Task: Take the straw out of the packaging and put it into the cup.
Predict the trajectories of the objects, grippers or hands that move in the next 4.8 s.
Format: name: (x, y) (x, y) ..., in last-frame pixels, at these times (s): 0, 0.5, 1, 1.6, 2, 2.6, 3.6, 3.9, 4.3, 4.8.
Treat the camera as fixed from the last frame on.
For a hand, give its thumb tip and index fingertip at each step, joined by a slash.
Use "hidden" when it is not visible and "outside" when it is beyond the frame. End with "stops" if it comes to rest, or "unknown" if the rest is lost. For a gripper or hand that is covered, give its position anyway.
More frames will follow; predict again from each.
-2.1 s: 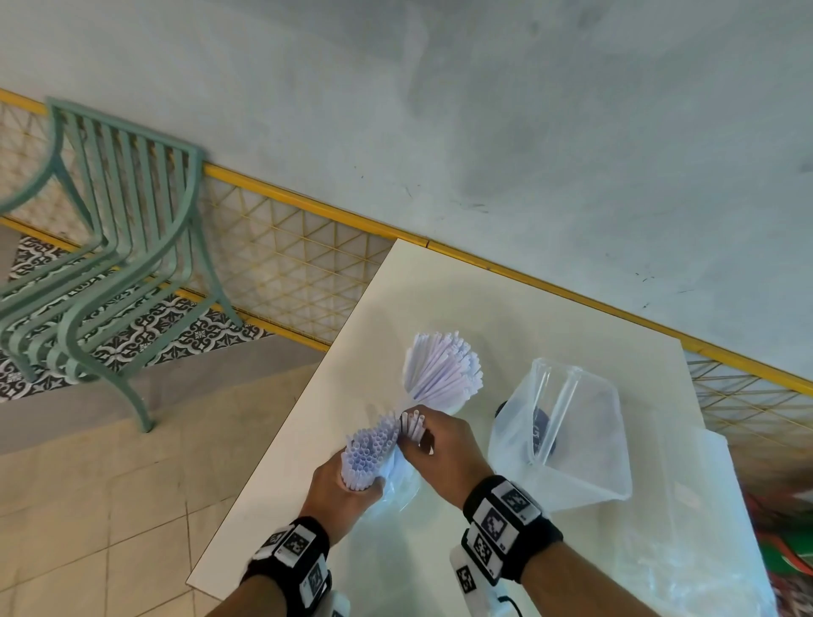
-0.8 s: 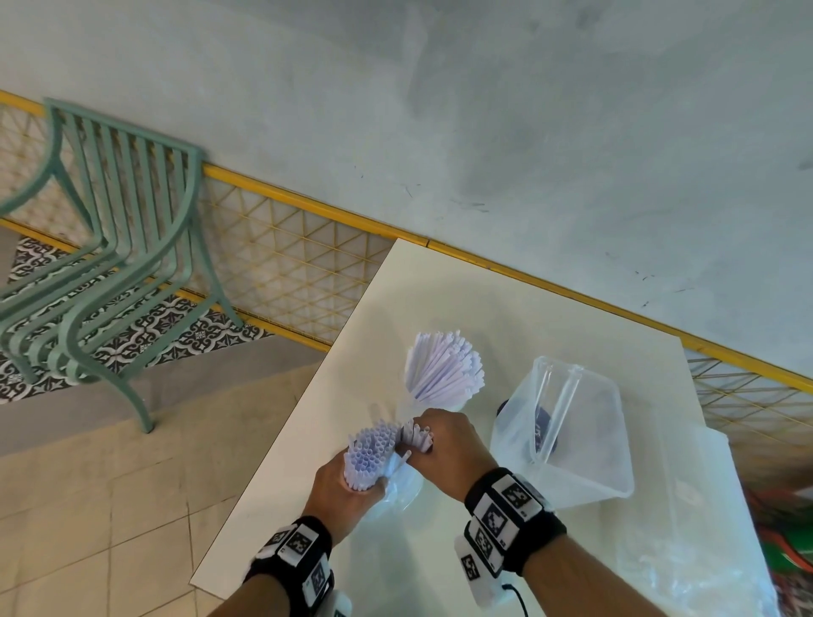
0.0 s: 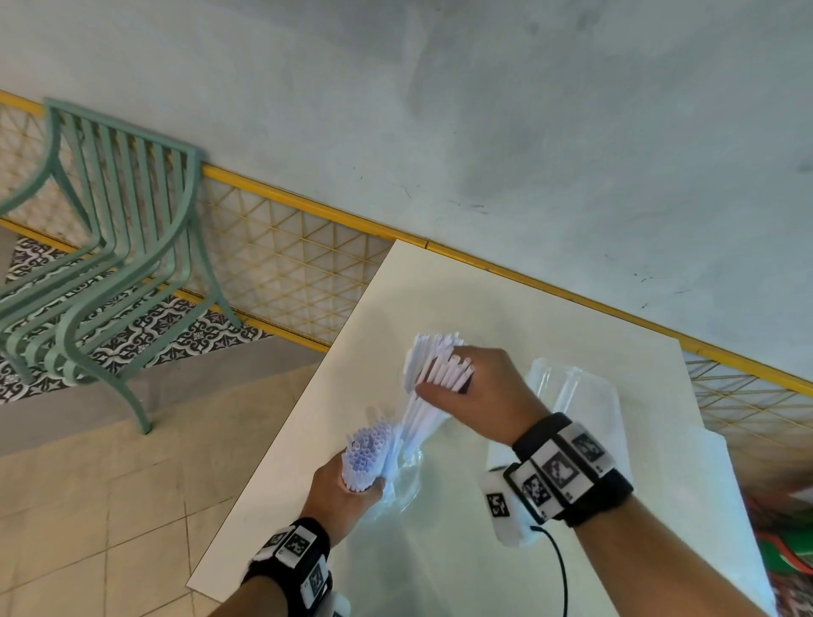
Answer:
small bunch of white wrapped straws: (432, 399) (465, 331) (425, 365) hidden hidden hidden hidden hidden hidden hidden
right hand: (422, 387)/(439, 388) (453, 326)/(470, 337) (414, 360)/(434, 317) (409, 362)/(404, 351) (429, 343)/(427, 321) (400, 454)/(380, 414) (389, 450)/(391, 440) (380, 458)/(398, 456) (378, 462)/(391, 452) (397, 458)/(398, 448)

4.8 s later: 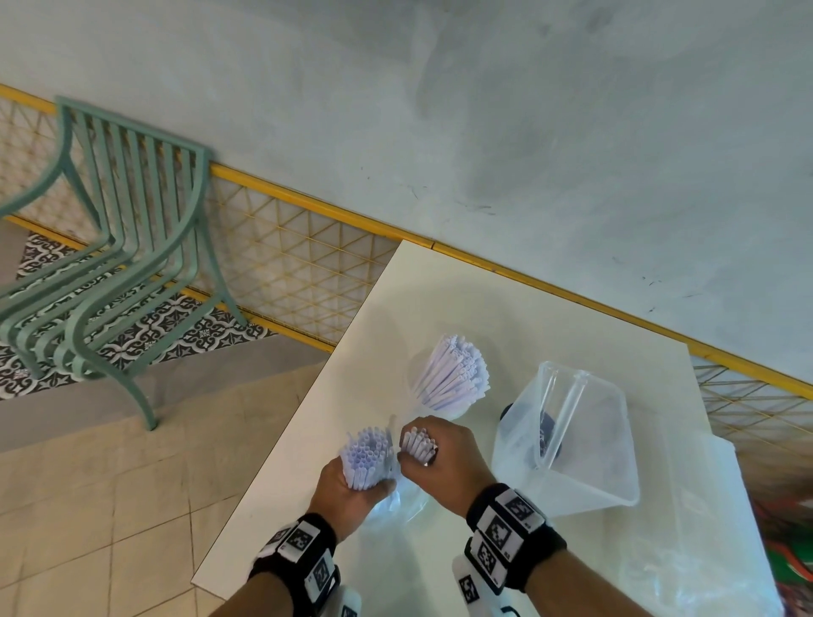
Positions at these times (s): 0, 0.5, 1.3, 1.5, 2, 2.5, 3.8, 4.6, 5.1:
bundle of white wrapped straws: (367, 459) (371, 459) (370, 457) (369, 457) (370, 457) (369, 456) (367, 459) (339, 476) (299, 460)
clear plastic straw bag: (400, 501) (403, 500) (403, 495) (403, 496) (404, 493) (405, 489) (403, 491) (379, 507) (341, 489)
small bunch of white wrapped straws: (418, 447) (421, 444) (447, 390) (441, 407) (451, 402) (479, 321) hidden hidden hidden
left hand: (393, 484)/(384, 456) (393, 485)/(387, 455) (393, 484)/(386, 464) (396, 482)/(388, 462) (393, 482)/(387, 462) (394, 482)/(386, 462) (389, 484)/(385, 463) (366, 503)/(361, 479) (329, 485)/(321, 472)
right hand: (402, 459)/(403, 449) (400, 450)/(425, 452) (442, 370)/(450, 377) (438, 385)/(449, 395) (447, 377)/(465, 386) (479, 296)/(473, 305) (405, 382)/(388, 379) (384, 428)/(385, 408) (399, 434)/(384, 421)

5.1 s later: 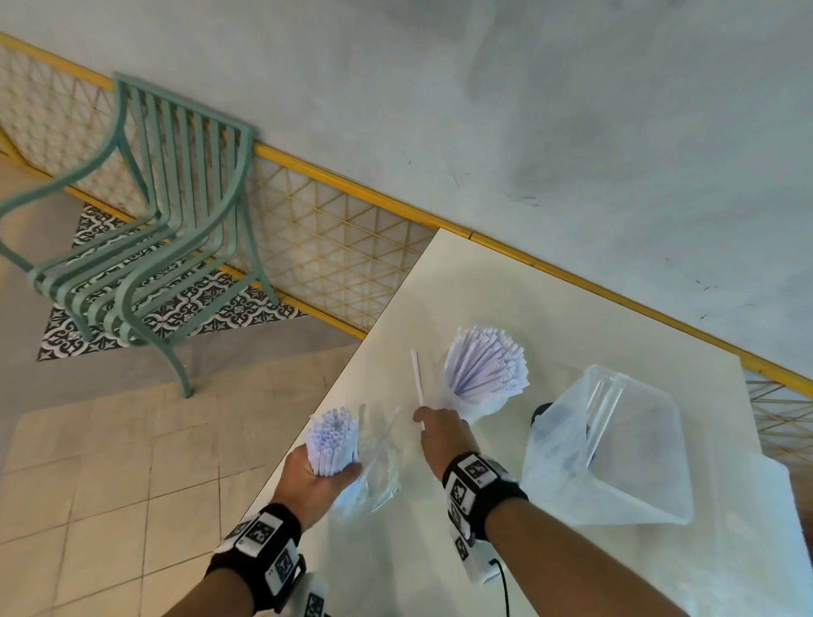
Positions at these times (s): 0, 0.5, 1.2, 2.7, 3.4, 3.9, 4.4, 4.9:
bundle of white wrapped straws: (332, 441) (333, 443) (345, 442) (362, 440) (364, 442) (376, 448) (392, 456) (398, 459)
clear plastic straw bag: (371, 473) (372, 470) (380, 476) (395, 477) (398, 479) (409, 481) (417, 505) (420, 507)
single white wrapped straw: hidden hidden (418, 474) (547, 282) hidden hidden hidden hidden
single white wrapped straw: (418, 385) (412, 398) (471, 460) (569, 283) hidden hidden hidden hidden
left hand: (359, 469)/(352, 455) (361, 469)/(353, 451) (369, 469)/(364, 448) (383, 466)/(371, 465) (385, 469)/(371, 468) (398, 474)/(392, 458) (421, 486)/(412, 457) (429, 486)/(419, 461)
right hand: (430, 425)/(414, 410) (434, 448)/(426, 441) (435, 481)/(434, 470) (510, 316)/(518, 308) (468, 349)/(469, 316) (432, 447)/(425, 418) (408, 470)/(409, 437) (417, 467)/(422, 442)

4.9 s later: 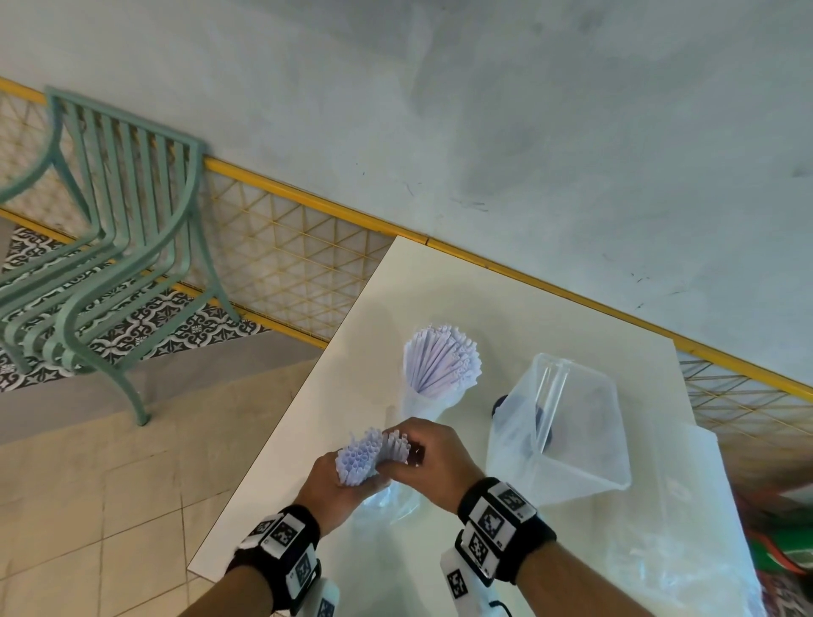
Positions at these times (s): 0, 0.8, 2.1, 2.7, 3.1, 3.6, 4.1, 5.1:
clear plastic straw bag: (386, 502) (394, 490) (394, 484) (394, 483) (395, 484) (395, 486) (395, 494) (403, 503)
small bunch of white wrapped straws: (396, 448) (419, 425) (426, 357) hidden hidden hidden hidden hidden
right hand: (380, 463)/(384, 439) (405, 414)/(420, 405) (419, 332)/(414, 313) (441, 352)/(439, 345) (401, 383)/(411, 332) (423, 352)/(418, 339) (399, 452)/(374, 398) (398, 461)/(415, 459)

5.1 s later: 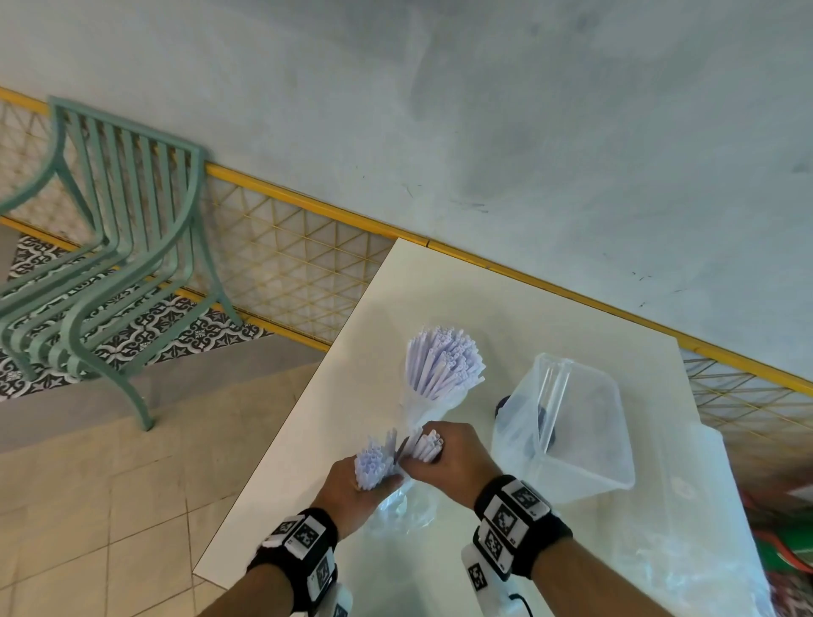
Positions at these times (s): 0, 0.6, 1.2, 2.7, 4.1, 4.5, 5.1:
clear plastic straw bag: (406, 505) (407, 487) stops
small bunch of white wrapped straws: (423, 447) (467, 326) (435, 358) hidden hidden hidden hidden
small bunch of white wrapped straws: hidden hidden hidden hidden (443, 379) (448, 340) (438, 358)
left hand: (401, 478)/(399, 471) (391, 474)/(397, 469) (390, 473)/(395, 469) (394, 473)/(398, 469) (383, 470)/(400, 459) (383, 469)/(403, 452) (380, 468)/(401, 452)
right hand: (401, 462)/(417, 460) (463, 310)/(484, 317) (418, 339)/(446, 282) (412, 404)/(376, 375) (435, 367)/(453, 372) (436, 333)/(449, 333) (421, 381)/(434, 335)

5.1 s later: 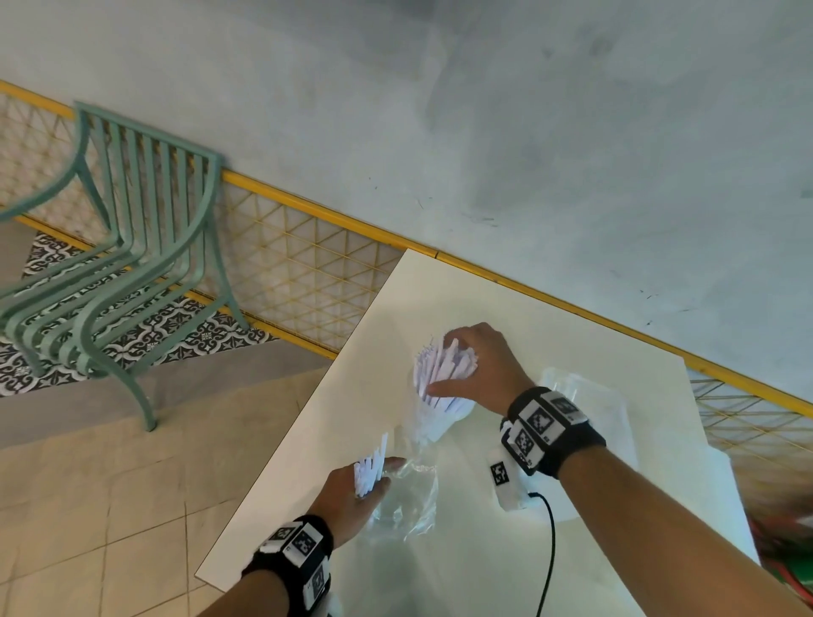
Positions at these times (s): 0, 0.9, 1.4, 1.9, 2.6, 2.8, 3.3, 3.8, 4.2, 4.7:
bundle of white wrapped straws: (370, 469) (369, 467) (371, 471) (390, 474) (476, 412) (483, 421) (442, 478) (438, 463) (484, 368) (480, 352)
clear plastic straw bag: (408, 499) (407, 492) (409, 496) (417, 528) (423, 508) (401, 508) (400, 527) (394, 534) (389, 557) (389, 557)
left hand: (386, 477)/(407, 462) (388, 476)/(408, 459) (391, 478)/(411, 467) (403, 491)/(413, 492) (362, 483)/(384, 495) (382, 506)/(382, 491) (409, 525)/(401, 503) (389, 576)/(398, 482) (406, 440)/(397, 412) (442, 407)/(417, 365)
right hand: (430, 391)/(444, 346) (428, 376)/(427, 349) (406, 409)/(398, 372) (366, 496)/(379, 476) (458, 405)/(477, 411) (462, 413)/(479, 415) (416, 485)/(429, 488) (417, 469)/(441, 467) (462, 369)/(473, 366) (459, 354)/(477, 352)

